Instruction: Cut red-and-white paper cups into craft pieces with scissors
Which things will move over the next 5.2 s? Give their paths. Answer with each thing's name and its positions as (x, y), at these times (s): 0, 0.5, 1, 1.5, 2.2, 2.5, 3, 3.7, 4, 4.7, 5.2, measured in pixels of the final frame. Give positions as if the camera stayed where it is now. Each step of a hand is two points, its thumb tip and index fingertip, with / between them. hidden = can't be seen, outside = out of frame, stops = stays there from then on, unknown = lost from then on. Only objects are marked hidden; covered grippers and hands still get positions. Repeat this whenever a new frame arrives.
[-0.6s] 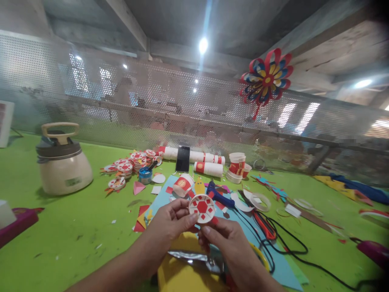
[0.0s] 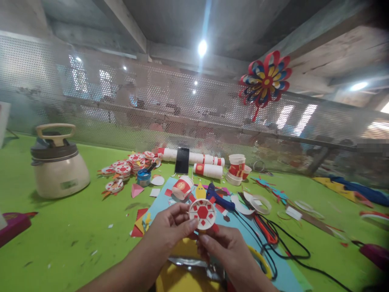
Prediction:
red-and-white paper cup turtle with yellow head: (202, 214) (213, 237) (217, 249) (214, 250) (207, 235) (186, 205) (174, 194) (192, 221) (196, 241) stops
left hand: (203, 219)/(198, 215) (212, 242)/(209, 234) (214, 254)/(210, 248) (216, 249)/(206, 246) (207, 229)/(204, 231) (189, 206)/(188, 204) (175, 197)/(173, 195) (192, 224)/(194, 214) (195, 241)/(202, 235) stops
right hand: (198, 236)/(197, 251) (227, 214)/(223, 216) (219, 223)/(222, 231) (217, 223)/(210, 213) (228, 210)/(220, 207) (219, 217)/(214, 218) (209, 225)/(206, 234) (219, 213)/(214, 215) (216, 236)/(210, 223) (217, 238)/(213, 240) (216, 236)/(211, 240)

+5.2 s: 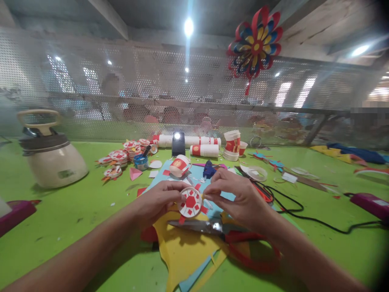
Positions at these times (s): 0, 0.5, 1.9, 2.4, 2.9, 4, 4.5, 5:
red-and-white paper cup turtle with yellow head: (190, 202) (190, 205) (193, 207) (194, 207) (194, 209) (191, 191) (185, 178) (191, 184)
left hand: (188, 201)/(197, 197) (192, 202)/(199, 192) (194, 199)/(199, 193) (196, 199)/(200, 196) (196, 200)/(200, 198) (193, 187)/(191, 179) (184, 173)/(180, 168) (190, 179)/(185, 175)
right hand: (208, 193)/(203, 198) (207, 197)/(203, 202) (205, 197)/(203, 199) (209, 196)/(206, 197) (213, 199)/(209, 200) (215, 172)/(214, 184) (180, 205)/(185, 212) (183, 206)/(191, 222)

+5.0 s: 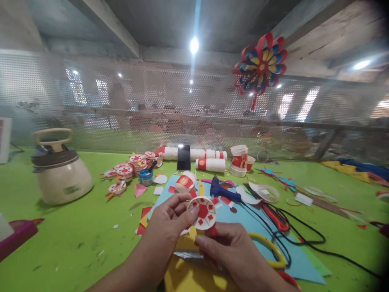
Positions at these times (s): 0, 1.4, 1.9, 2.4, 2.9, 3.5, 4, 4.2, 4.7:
red-and-white paper cup turtle with yellow head: (202, 213) (203, 217) (215, 234) (215, 239) (215, 240) (216, 247) (213, 251) (217, 257) (216, 264)
left hand: (201, 208)/(195, 201) (203, 210)/(196, 203) (218, 231)/(213, 220) (218, 235)/(214, 223) (219, 234)/(213, 224) (214, 236)/(214, 224) (211, 233)/(216, 224) (213, 237)/(217, 229) (214, 234)/(217, 227)
right hand: (194, 241)/(202, 260) (202, 250)/(204, 257) (224, 206)/(223, 216) (225, 210)/(223, 224) (226, 211)/(226, 227) (227, 223)/(218, 212) (226, 217)/(228, 222) (225, 219)/(220, 203) (217, 229)/(206, 203)

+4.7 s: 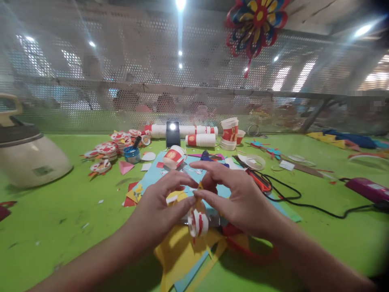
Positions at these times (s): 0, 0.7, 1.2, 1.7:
red-and-white paper cup turtle with yellow head: (198, 221) (191, 207) (188, 195) (199, 201)
left hand: (196, 196)/(200, 191) (189, 183)/(191, 216) (189, 201)/(185, 210) (195, 210)/(195, 225)
right hand: (200, 191)/(188, 167) (194, 200)/(185, 201) (189, 213)/(182, 214) (245, 224)/(239, 228)

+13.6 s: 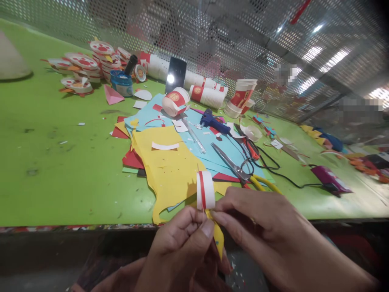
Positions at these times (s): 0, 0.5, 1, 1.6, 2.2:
red-and-white paper cup turtle with yellow head: (205, 192) (208, 193) (206, 194) (209, 196) (230, 177)
left hand: (223, 225)/(218, 234) (222, 225)/(214, 237) (217, 224)/(214, 236) (223, 226)/(215, 237) (190, 194)/(201, 213)
right hand: (219, 214)/(221, 235) (220, 214)/(222, 230) (232, 210)/(230, 220) (209, 190)/(219, 216) (253, 170)/(253, 191)

